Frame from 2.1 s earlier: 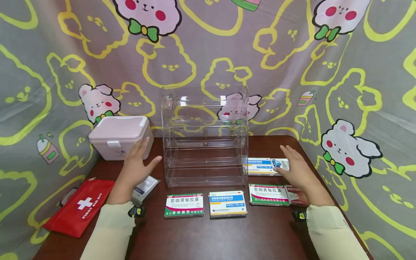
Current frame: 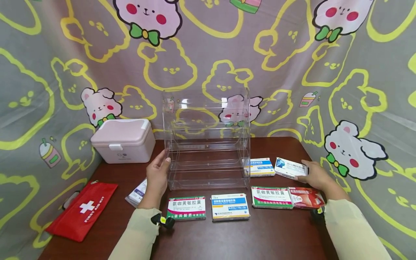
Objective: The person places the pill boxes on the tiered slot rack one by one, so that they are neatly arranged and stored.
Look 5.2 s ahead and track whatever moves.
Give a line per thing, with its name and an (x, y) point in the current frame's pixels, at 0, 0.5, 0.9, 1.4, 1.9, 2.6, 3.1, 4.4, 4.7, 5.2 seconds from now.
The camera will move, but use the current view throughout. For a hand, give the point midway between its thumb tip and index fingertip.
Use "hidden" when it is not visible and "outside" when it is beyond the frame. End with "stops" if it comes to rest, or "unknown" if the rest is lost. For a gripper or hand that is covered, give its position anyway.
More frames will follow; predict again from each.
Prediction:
white pill box with blue head picture: (291, 169) (293, 168) (294, 164) (288, 137) (274, 105) (233, 81) (214, 86) (187, 96) stops
right hand: (300, 171) (303, 171) (304, 163) (302, 140) (288, 110) (248, 87) (227, 85) (201, 86) (202, 87) (225, 113)

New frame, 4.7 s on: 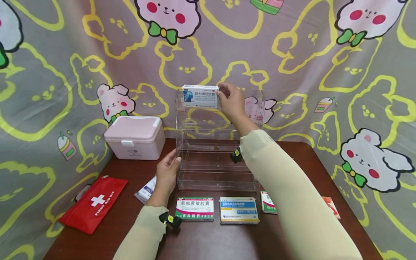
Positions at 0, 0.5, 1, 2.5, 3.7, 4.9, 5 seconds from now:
red pill box: (332, 207) (332, 207) (332, 207) (320, 197) (312, 178) (284, 87) (275, 81)
right hand: (217, 88) (239, 115) (287, 165) (325, 195) (325, 175) (300, 87) (291, 83)

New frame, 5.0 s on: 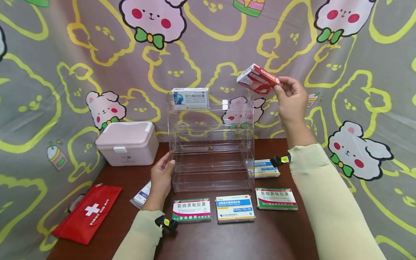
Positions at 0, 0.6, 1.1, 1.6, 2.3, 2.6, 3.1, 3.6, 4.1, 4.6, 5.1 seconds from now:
red pill box: (259, 80) (237, 79) (232, 94) stops
white, blue and yellow pill box: (264, 169) (264, 169) (264, 169) (264, 169) (264, 169) (264, 169) (264, 169) (263, 168) (266, 166) (271, 164) (276, 163)
right hand: (276, 82) (252, 80) (245, 84) (244, 86) (252, 87) (267, 110) (272, 156) (269, 164) (273, 164) (283, 160) (288, 157)

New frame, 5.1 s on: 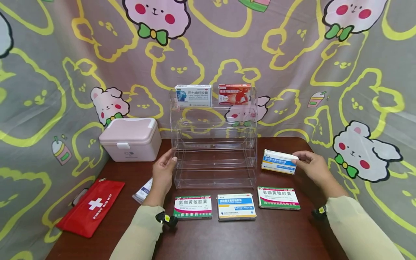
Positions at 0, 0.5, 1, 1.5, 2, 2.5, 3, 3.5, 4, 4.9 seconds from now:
white, blue and yellow pill box: (280, 162) (287, 133) (261, 110) (229, 107) (216, 113) (204, 115) (197, 117) stops
right hand: (293, 157) (305, 129) (280, 104) (244, 100) (228, 105) (218, 107) (211, 109) (209, 109) (209, 109) (270, 173)

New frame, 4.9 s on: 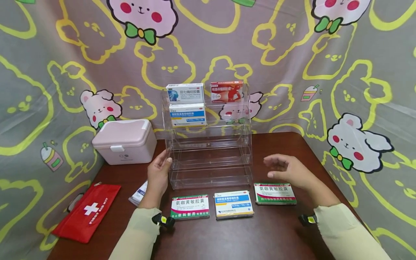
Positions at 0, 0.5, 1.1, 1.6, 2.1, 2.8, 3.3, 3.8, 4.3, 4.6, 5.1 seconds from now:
white, green and magenta pill box: (275, 194) (275, 194) (275, 193) (275, 182) (278, 177) (281, 161) (275, 126) (240, 98) (230, 101) (228, 110) (227, 115)
right hand: (266, 168) (284, 185) (284, 193) (285, 185) (290, 176) (298, 158) (295, 126) (259, 98) (249, 98) (243, 102) (238, 106)

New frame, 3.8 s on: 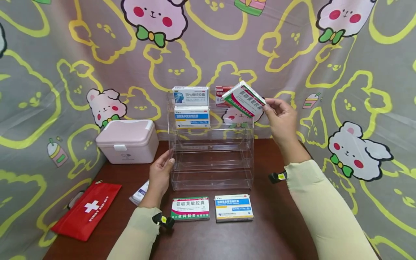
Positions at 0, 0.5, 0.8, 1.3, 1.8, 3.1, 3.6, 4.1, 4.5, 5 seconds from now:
white, green and magenta pill box: (244, 102) (234, 105) (232, 113) (230, 118) stops
white, blue and yellow pill box: (233, 208) (233, 208) (233, 208) (233, 208) (233, 208) (233, 208) (233, 208) (236, 207) (236, 207) (229, 175)
right hand: (263, 103) (253, 103) (247, 107) (242, 110) (242, 111) (250, 202) (246, 206) (247, 206) (249, 198) (242, 168)

